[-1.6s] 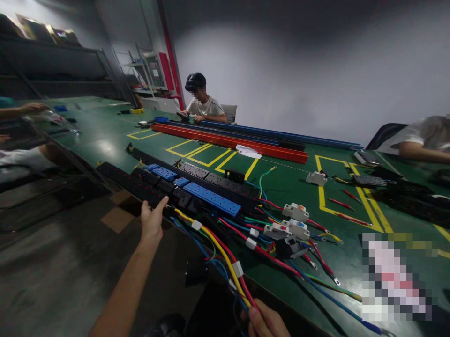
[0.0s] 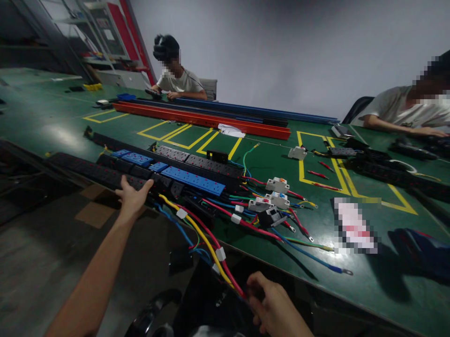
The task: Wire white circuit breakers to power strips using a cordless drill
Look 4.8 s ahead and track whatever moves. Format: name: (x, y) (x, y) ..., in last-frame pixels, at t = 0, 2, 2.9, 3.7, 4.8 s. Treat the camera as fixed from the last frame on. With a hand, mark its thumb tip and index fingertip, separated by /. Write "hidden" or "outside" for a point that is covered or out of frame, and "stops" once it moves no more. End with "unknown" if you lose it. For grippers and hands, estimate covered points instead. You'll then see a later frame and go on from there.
black power strip with red, yellow and blue wires: (102, 175) (111, 173) (107, 177) (114, 176) (124, 179)
left hand: (153, 180)/(124, 177) (136, 196)/(115, 188) (244, 269)/(240, 256) (247, 269)/(248, 258) (259, 278)/(258, 279)
right hand: (254, 297)/(246, 285) (268, 246)/(264, 241) stops

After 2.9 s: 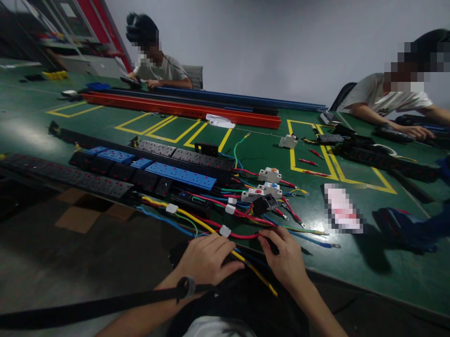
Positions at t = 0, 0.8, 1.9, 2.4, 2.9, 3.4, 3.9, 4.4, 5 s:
black power strip with red, yellow and blue wires: (72, 178) (80, 177) (92, 179) (93, 178) (95, 178) (97, 179) (96, 179) (96, 179) (88, 177)
black rectangular module: hidden hidden hidden hidden hidden (262, 267) (256, 226) (238, 217) (228, 216)
left hand: (239, 262)/(235, 249) (243, 261)/(243, 251) (254, 270)/(254, 271) (256, 286)/(248, 276) (249, 285)/(239, 273) (248, 288)/(237, 291) (246, 241)/(240, 254) (227, 211)/(221, 226) (223, 219)/(242, 204)

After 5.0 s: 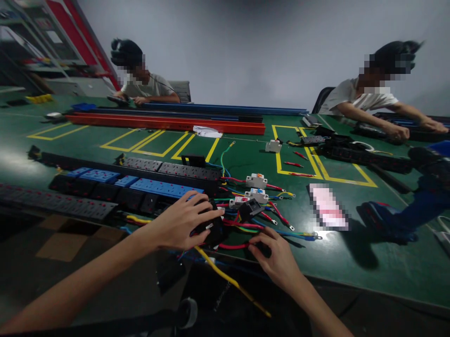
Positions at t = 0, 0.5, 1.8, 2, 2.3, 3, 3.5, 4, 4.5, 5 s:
black power strip with red, yellow and blue wires: (60, 203) (61, 200) (63, 200) (68, 199) (75, 200) (103, 205) (98, 207) (102, 205) (103, 205) (106, 207)
black rectangular module: (210, 227) (207, 205) (199, 208) stops
left hand: (207, 231)/(225, 213) (209, 219)/(213, 195) (213, 218)/(215, 198) (223, 237)/(225, 228) (238, 258)/(241, 247) (242, 250)/(249, 248) (241, 250)/(251, 248) (243, 252)/(250, 249) (244, 244)/(249, 245) (250, 243)/(253, 245)
right hand: (252, 244)/(249, 244) (253, 244)/(249, 244) (254, 247)/(249, 243) (256, 247)/(250, 242) (257, 247)/(255, 240) (264, 281)/(256, 273) (249, 297)/(245, 272) (275, 302)/(260, 287) (290, 263)/(287, 255) (290, 265)/(285, 248)

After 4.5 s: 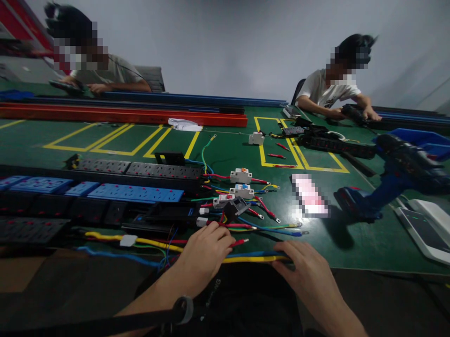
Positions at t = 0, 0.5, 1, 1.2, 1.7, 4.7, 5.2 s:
black power strip with red, yellow and blue wires: (28, 230) (40, 232) (33, 244) (45, 240) (68, 238) hidden hidden
left hand: (230, 246)/(235, 245) (237, 243)/(240, 244) (237, 243)/(240, 244) (240, 244)/(242, 247) (243, 243)/(245, 245) outside (18, 229)/outside
right hand: (277, 257)/(275, 250) (278, 259)/(272, 243) (278, 257)/(273, 252) (272, 254)/(266, 252) (269, 253)/(259, 235) (250, 243)/(249, 240) (251, 244)/(249, 237)

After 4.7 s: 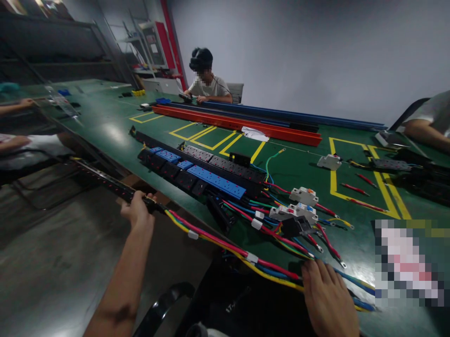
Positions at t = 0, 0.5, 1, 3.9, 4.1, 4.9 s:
black power strip with red, yellow and blue wires: (116, 186) (129, 164) (145, 157) (185, 163) stops
black rectangular module: (219, 214) (219, 214) hidden hidden (185, 195) (262, 201)
left hand: (145, 192)/(139, 195) (161, 179)/(151, 173) (175, 174)/(157, 170) unknown
right hand: (305, 270)/(304, 267) (307, 272)/(304, 264) (310, 274)/(304, 265) (312, 256)/(307, 255) (312, 257)/(306, 254) (317, 262)/(312, 258)

